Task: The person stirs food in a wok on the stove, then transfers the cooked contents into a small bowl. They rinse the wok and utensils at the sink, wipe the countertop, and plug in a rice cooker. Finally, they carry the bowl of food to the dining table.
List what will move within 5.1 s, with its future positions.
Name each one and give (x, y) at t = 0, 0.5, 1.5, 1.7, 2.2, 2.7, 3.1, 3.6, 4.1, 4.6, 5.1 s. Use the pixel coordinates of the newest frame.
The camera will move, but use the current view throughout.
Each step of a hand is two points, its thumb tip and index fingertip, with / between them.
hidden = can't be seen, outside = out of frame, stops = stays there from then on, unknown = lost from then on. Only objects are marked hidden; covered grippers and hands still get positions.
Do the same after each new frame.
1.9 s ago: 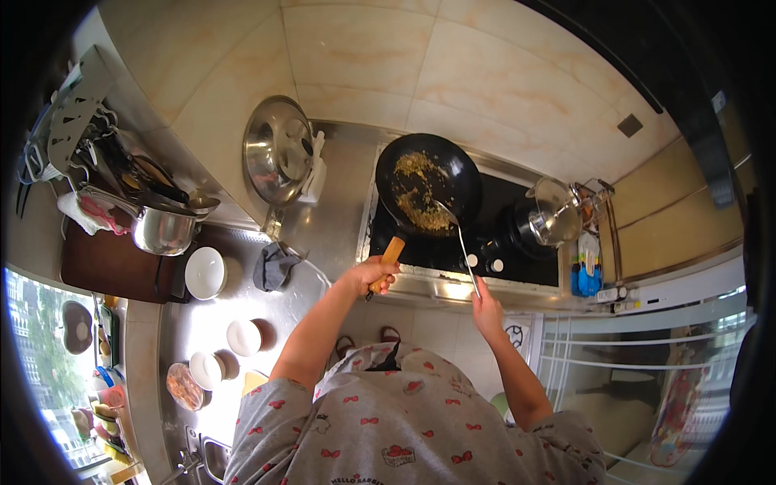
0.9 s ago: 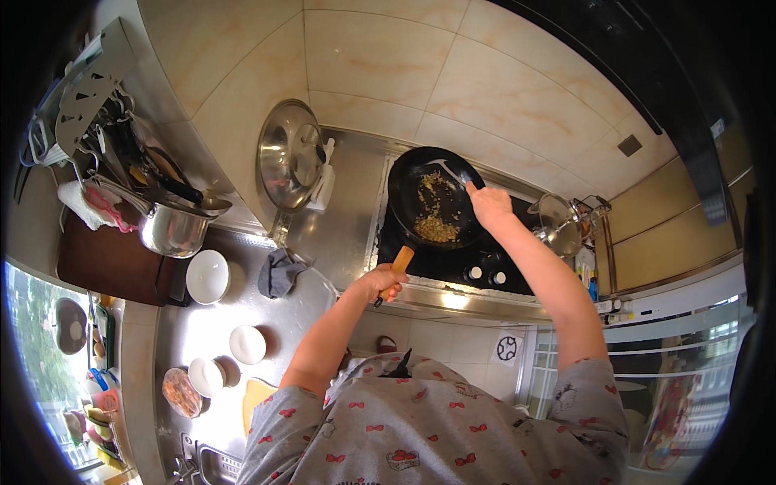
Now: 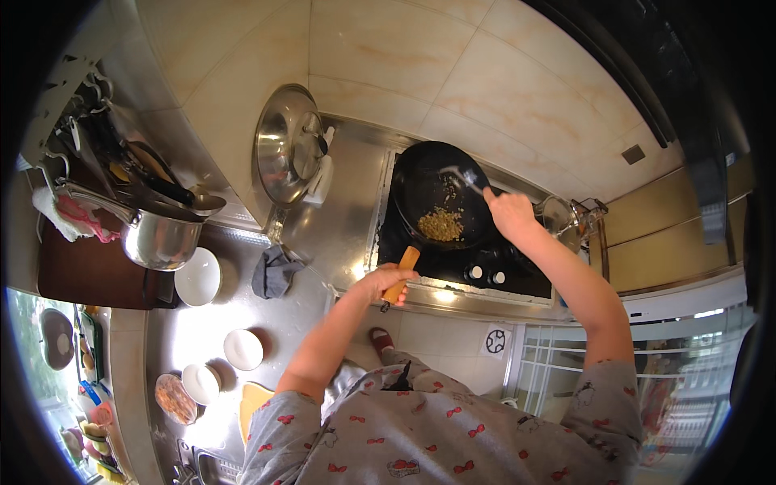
black wok with wooden handle: (441, 194) (440, 199) (270, 415) (248, 441) (233, 449) (231, 454) (230, 458) (219, 455) (214, 442) (206, 432) (204, 426)
long metal spatula: (470, 184) (494, 198) (303, 383) (286, 398) (268, 397) (261, 340) (264, 334) (252, 335) (217, 381) (251, 397) (245, 388)
left hand: (415, 274)/(408, 276) (425, 282)/(420, 283) (353, 470)/(343, 468) outside/(331, 484) outside outside outside outside (311, 484)/(306, 482) (300, 475)/(296, 476) (297, 473)/(293, 473)
right hand: (496, 210)/(490, 193) (527, 197)/(524, 194) (359, 362)/(350, 359) (342, 384)/(334, 379) (318, 380)/(310, 376) (315, 324)/(307, 317) (307, 319)/(296, 309) (307, 317)/(287, 314) (274, 362)/(253, 358) (293, 356)/(274, 366) (293, 357)/(272, 358)

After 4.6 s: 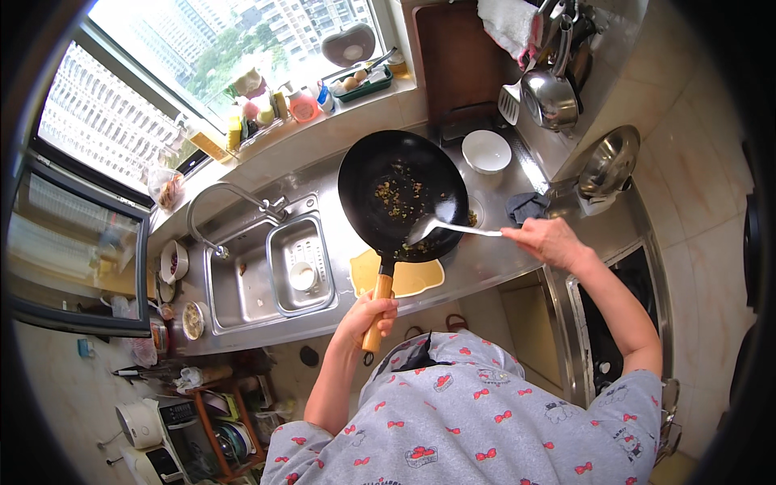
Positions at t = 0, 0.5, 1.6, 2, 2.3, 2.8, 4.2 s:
black wok with wooden handle: (403, 196) (410, 192) (433, 183) (436, 175) (433, 173) stops
long metal spatula: (458, 228) (457, 221) (484, 211) (488, 212) (495, 212) (476, 218) (472, 211)
left hand: (397, 302)/(387, 300) (400, 298)/(390, 296) (412, 290)/(403, 286) (414, 279)/(406, 275) (415, 274)/(408, 271) (421, 273)/(414, 270) (424, 271)/(415, 268)
right hand: (519, 244)/(504, 232) (510, 247)/(500, 231) (520, 239)/(513, 223) (528, 239)/(520, 225) (536, 239)/(528, 225) (523, 240)/(512, 224) (521, 232)/(508, 219)

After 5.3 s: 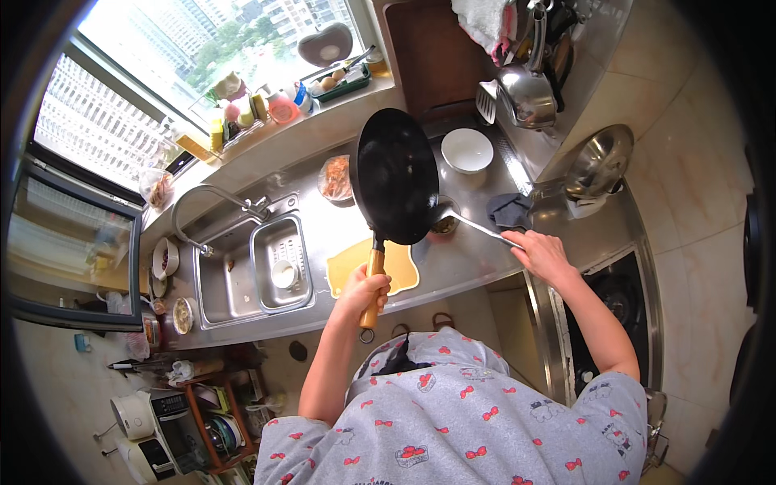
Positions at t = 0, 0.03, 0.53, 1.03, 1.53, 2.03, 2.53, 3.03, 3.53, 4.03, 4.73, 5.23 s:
black wok with wooden handle: (395, 177) (395, 177) (389, 173) (368, 176) (383, 180) (390, 180) (333, 214) (223, 300) (219, 285) (241, 273) stops
long metal spatula: (473, 224) (474, 224) (463, 209) (453, 246) (440, 200) (479, 212) (407, 226) (252, 311) (228, 293) (243, 283) stops
small yellow cutting board: (375, 267) (375, 267) (375, 267) (375, 267) (375, 267) (375, 267) (375, 267) (375, 267) (375, 267) (375, 267) (386, 277) (370, 283)
left hand: (390, 278)/(381, 274) (390, 277)/(381, 274) (385, 275)/(377, 272) (369, 279)/(364, 277) (378, 285)/(370, 282) (387, 282)/(379, 278) (336, 316)/(336, 315) (233, 374)/(236, 371) (218, 338)/(221, 335) (232, 321)/(234, 319) (238, 328)/(234, 326) (238, 307)/(236, 302)
right hand: (516, 249)/(509, 236) (519, 251)/(511, 237) (508, 269)/(502, 248) (470, 277)/(471, 262) (479, 235)/(476, 214) (535, 235)/(525, 217) (469, 257)/(460, 260) (279, 317)/(280, 325) (242, 319)/(250, 322) (372, 302)/(385, 299) (417, 309)/(438, 305) (404, 315)/(411, 317)

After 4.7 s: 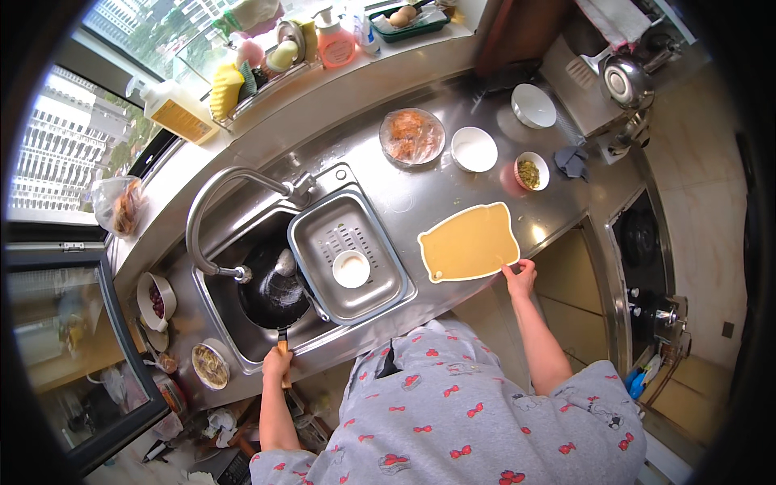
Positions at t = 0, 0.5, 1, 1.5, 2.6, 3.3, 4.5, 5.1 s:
small yellow cutting board: (469, 241) (449, 251) (394, 265) (285, 269) (291, 263) (288, 263) (316, 274) (375, 286)
left hand: (290, 352)/(281, 351) (288, 329)/(282, 324) (297, 300)/(306, 294) (250, 268)/(261, 263) (245, 258)/(260, 254) (244, 265)/(256, 258) (275, 290)/(287, 283) (326, 319)/(340, 312)
right hand: (504, 266)/(522, 257) (490, 275)/(494, 275) (457, 291)/(451, 283) (339, 194)/(325, 173) (341, 190)/(331, 167) (339, 188)/(328, 168) (314, 198)/(323, 190) (379, 222)/(360, 210)

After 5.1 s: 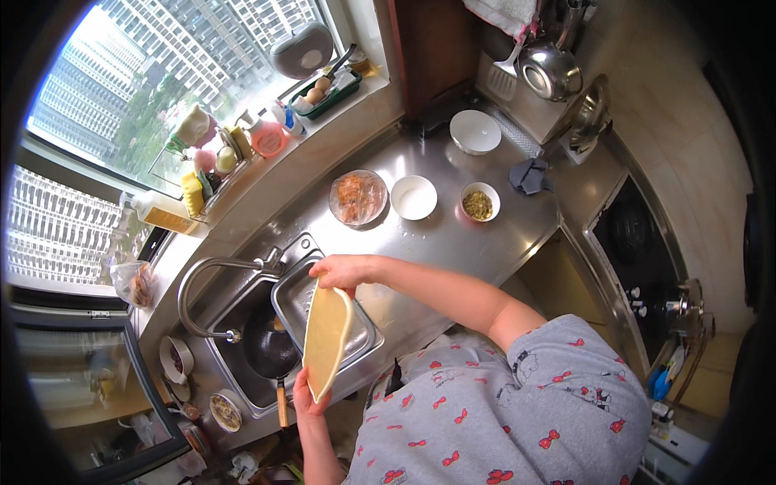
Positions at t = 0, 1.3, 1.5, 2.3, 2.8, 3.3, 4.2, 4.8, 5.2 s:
small yellow cutting board: (326, 339) (434, 83) (436, 90) (434, 87) (446, 88) stops
gray dishcloth: (529, 176) (528, 178) (520, 174) (489, 258) (533, 204) (461, 249) (405, 152) (334, 286) (410, 275)
small white bowl: (413, 198) (413, 198) (413, 198) (413, 198) (413, 198) (413, 198) (318, 298) (276, 311) (270, 314)
left hand: (304, 368)/(315, 361) (391, 112)/(390, 113) (396, 112)/(395, 115) (392, 115)/(393, 122) (412, 115)/(401, 118) (399, 231)/(394, 231) (324, 328)/(314, 322) (299, 336)/(272, 323) (294, 334)/(267, 323)
right hand: (323, 286)/(313, 276) (521, 193)/(525, 175) (520, 175)/(524, 165) (489, 273)/(488, 258) (522, 220)/(537, 200) (449, 280)/(453, 252) (405, 171)/(403, 151) (356, 286)/(341, 279) (453, 254)/(442, 243)

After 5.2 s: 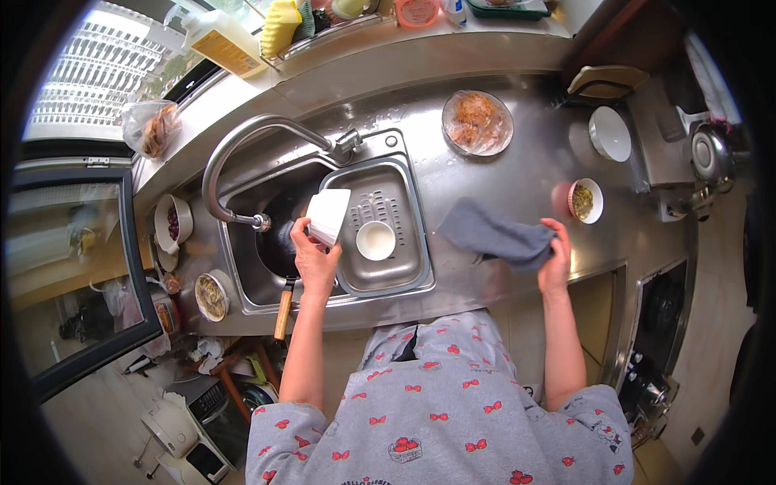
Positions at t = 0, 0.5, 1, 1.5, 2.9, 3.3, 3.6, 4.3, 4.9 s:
gray dishcloth: (497, 235) (499, 233) (458, 207) stops
small white bowl: (327, 215) (331, 229) (298, 242) (272, 233) (276, 232) (270, 233) (281, 230) (282, 231) (286, 220)
chrome faucet lever: (349, 142) (349, 142) (349, 142) (362, 135) stops
left hand: (336, 242)/(309, 219) (324, 242)/(316, 235) (290, 241)/(297, 242) (276, 229)/(274, 233) (290, 229)/(276, 226) (287, 232)/(273, 228) (285, 233)/(274, 223) (286, 238)/(276, 214) (288, 213)/(286, 197)
right hand: (549, 240)/(543, 222) (482, 266)/(500, 245) (374, 164)/(362, 138) (377, 159)/(372, 134) (315, 230)/(310, 226) (307, 249)/(306, 239) (307, 219)/(319, 210) (306, 223)/(315, 218) (381, 176)/(390, 163)

